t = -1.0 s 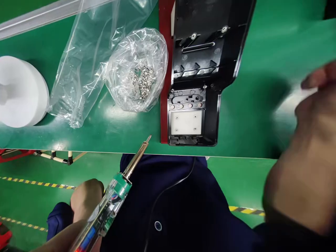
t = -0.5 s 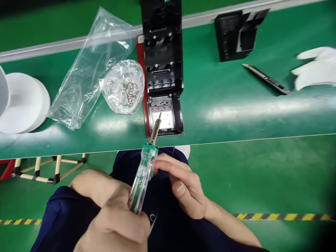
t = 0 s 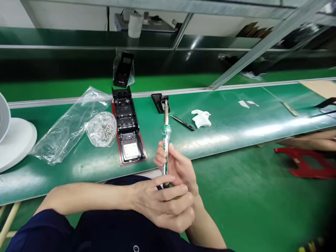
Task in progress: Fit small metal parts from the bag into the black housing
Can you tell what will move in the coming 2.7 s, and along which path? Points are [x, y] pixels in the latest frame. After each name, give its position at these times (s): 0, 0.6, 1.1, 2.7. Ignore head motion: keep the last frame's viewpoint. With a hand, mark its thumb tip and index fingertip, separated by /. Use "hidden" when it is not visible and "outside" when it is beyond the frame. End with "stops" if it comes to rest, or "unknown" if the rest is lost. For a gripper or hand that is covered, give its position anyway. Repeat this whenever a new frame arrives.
soldering iron with clear green handle: [166, 143] [174, 120] [181, 120] [181, 120]
clear plastic bag: [71, 126] [71, 126] [71, 126] [96, 87]
left hand: [177, 210]/[183, 212] [144, 194]/[145, 191] [148, 189]/[149, 189] [87, 90]/[85, 86]
right hand: [167, 138]/[161, 143] [174, 118]/[172, 118] [173, 107]/[174, 102] [131, 119]/[131, 121]

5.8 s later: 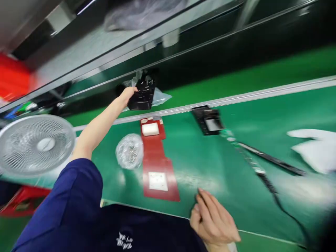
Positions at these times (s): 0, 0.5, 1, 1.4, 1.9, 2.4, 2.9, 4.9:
black plastic housing: [142, 93] [98, 148] [100, 154] [102, 151] [102, 149] [99, 150] [83, 140] [150, 129]
clear plastic bag: [152, 96] [101, 144] [99, 148] stops
left hand: [138, 89]/[138, 90] [90, 159]/[92, 151] [87, 165]/[90, 163] [77, 175]/[80, 171] [87, 180]/[89, 173] [76, 188]/[74, 179] [56, 198]/[44, 198] [152, 142]/[149, 142]
right hand: [200, 201]/[195, 194] [176, 184]/[178, 188] [108, 162]/[108, 161] [105, 159]/[104, 160] [99, 152]/[100, 154] [94, 150]/[93, 153] [83, 135]/[81, 137] unknown

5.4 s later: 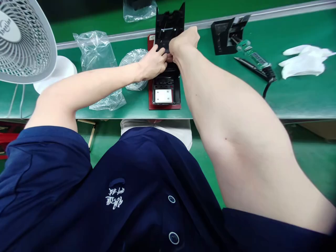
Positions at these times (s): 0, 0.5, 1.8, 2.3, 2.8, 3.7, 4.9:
left hand: [162, 65]/[162, 69] [160, 70]/[161, 72] [118, 92]/[117, 90] [133, 65]/[129, 57] [127, 54]/[130, 53] [123, 83]/[124, 80] [135, 79]/[141, 74]
right hand: [180, 42]/[182, 37] [169, 56]/[168, 48] [201, 82]/[193, 81] [204, 56]/[198, 52] [149, 83]/[140, 81] [145, 88]/[139, 84] unknown

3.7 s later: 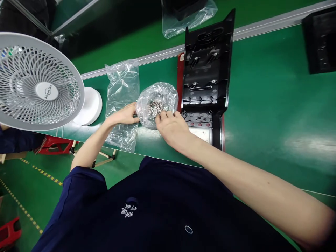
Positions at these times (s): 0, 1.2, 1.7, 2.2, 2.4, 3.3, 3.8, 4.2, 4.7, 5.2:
left hand: [141, 118]/[143, 113] [152, 124]/[158, 120] unknown

